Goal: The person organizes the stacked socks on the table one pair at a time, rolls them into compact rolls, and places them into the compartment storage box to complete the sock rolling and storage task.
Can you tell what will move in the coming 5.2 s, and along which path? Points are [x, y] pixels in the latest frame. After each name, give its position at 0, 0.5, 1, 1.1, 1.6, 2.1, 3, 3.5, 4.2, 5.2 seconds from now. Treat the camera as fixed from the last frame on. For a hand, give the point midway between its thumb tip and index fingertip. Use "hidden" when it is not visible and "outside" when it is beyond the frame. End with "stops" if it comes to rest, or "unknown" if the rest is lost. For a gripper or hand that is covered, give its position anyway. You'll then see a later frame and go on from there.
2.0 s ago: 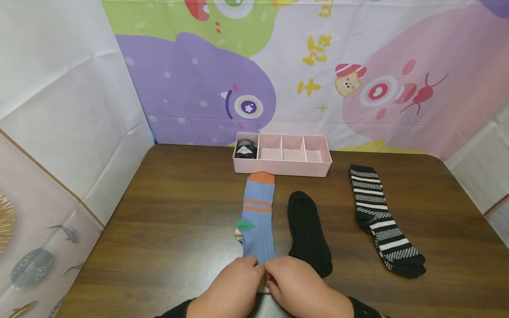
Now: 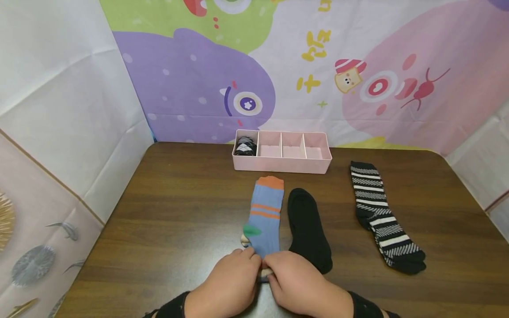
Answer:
left hand: [254, 268] [256, 268] [258, 266] [258, 264] [260, 263] [262, 269] [252, 260] [253, 264] [248, 255] [247, 257]
right hand: [261, 269] [262, 271] [265, 268] [266, 267] [269, 267] [269, 270] [264, 267] [264, 263] [259, 259] [263, 252]

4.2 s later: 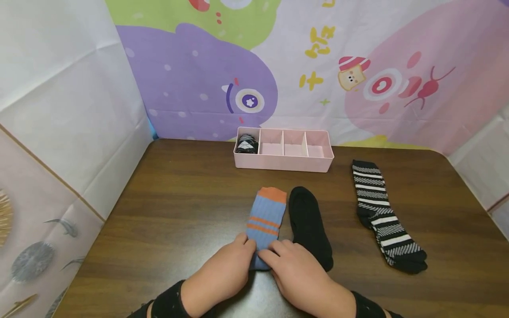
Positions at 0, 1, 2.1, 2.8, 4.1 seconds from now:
blue socks with orange stripes: [264, 230] [265, 233] [265, 241] [265, 244] [266, 247]

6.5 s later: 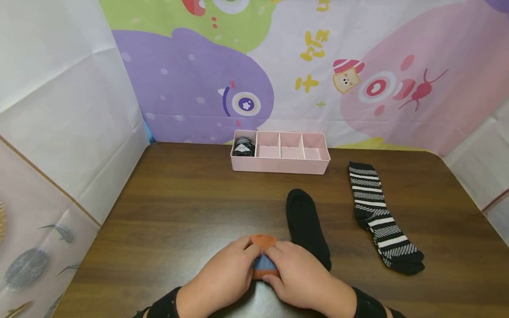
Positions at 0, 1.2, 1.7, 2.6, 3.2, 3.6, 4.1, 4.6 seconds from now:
right hand: [258, 258] [260, 259] [260, 256] [260, 255] [259, 254] [264, 251] [261, 248] [267, 248]

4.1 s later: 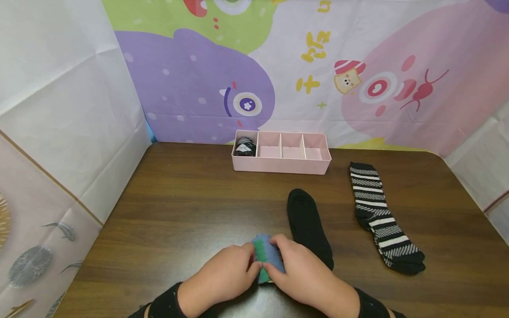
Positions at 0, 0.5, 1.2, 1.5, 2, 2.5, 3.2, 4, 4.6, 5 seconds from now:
blue socks with orange stripes: [267, 257] [271, 252] [270, 251] [272, 245] [273, 242] [272, 243] [273, 243] [272, 243] [273, 243] [275, 236]
left hand: [255, 261] [263, 262] [261, 264] [263, 258] [261, 253] [248, 204] [234, 136] [235, 138] stops
right hand: [262, 248] [268, 247] [267, 243] [269, 239] [270, 235] [269, 236] [269, 236] [270, 236] [270, 236] [271, 229]

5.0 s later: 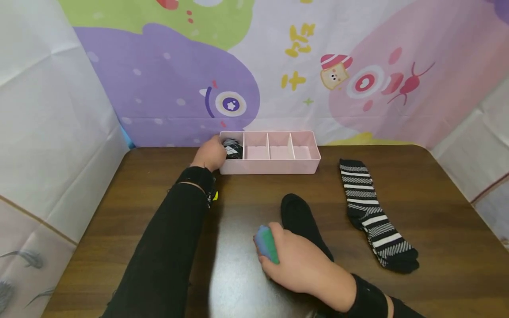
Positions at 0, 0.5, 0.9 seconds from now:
blue socks with orange stripes: [266, 244] [264, 171] [255, 135]
right hand: [261, 237] [261, 171] [253, 137]

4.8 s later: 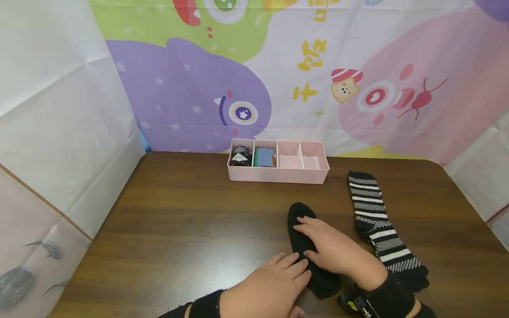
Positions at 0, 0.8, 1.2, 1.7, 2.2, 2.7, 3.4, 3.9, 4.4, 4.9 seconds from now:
black ankle socks: [310, 248] [288, 254] [272, 253] [271, 252] [275, 247] [276, 247] [275, 244] [274, 239] [273, 238] [278, 238]
left hand: [303, 288] [280, 292] [267, 292] [267, 289] [266, 289] [264, 284] [268, 277] [265, 271] [267, 267] [264, 270]
right hand: [295, 237] [278, 239] [265, 240] [266, 243] [271, 286] [275, 288] [271, 279] [275, 275] [278, 274] [272, 267]

